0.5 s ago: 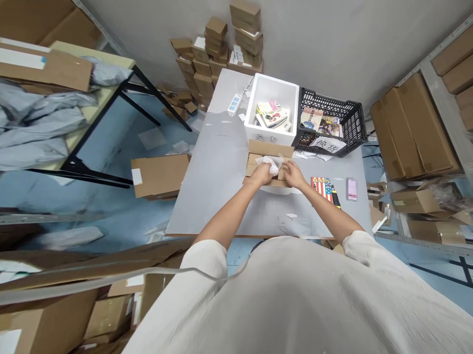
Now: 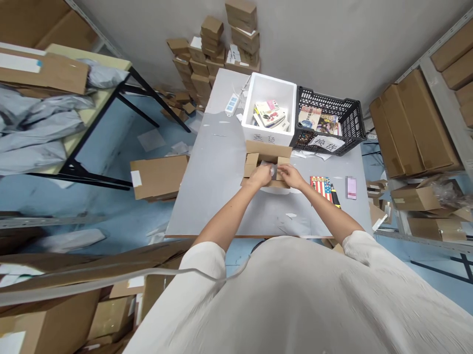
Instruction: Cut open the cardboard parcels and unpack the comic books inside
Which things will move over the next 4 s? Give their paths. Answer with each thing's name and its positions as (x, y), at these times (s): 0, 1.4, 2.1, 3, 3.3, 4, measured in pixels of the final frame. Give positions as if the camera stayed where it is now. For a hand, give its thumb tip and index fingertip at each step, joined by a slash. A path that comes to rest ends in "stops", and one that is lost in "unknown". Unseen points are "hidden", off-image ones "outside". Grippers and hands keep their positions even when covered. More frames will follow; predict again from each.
comic book with American flag cover: (321, 189) (318, 189) (315, 191) (314, 190) (314, 179) (321, 187)
left hand: (269, 173)/(272, 172) (311, 209)/(314, 202) (308, 212)/(307, 202) (309, 204)/(308, 200) (318, 184)/(315, 186) (313, 188)/(310, 186)
right hand: (280, 174)/(274, 169) (323, 203)/(322, 197) (320, 200)/(318, 195) (320, 199)/(320, 195) (316, 195)/(314, 192) (329, 190)/(329, 190)

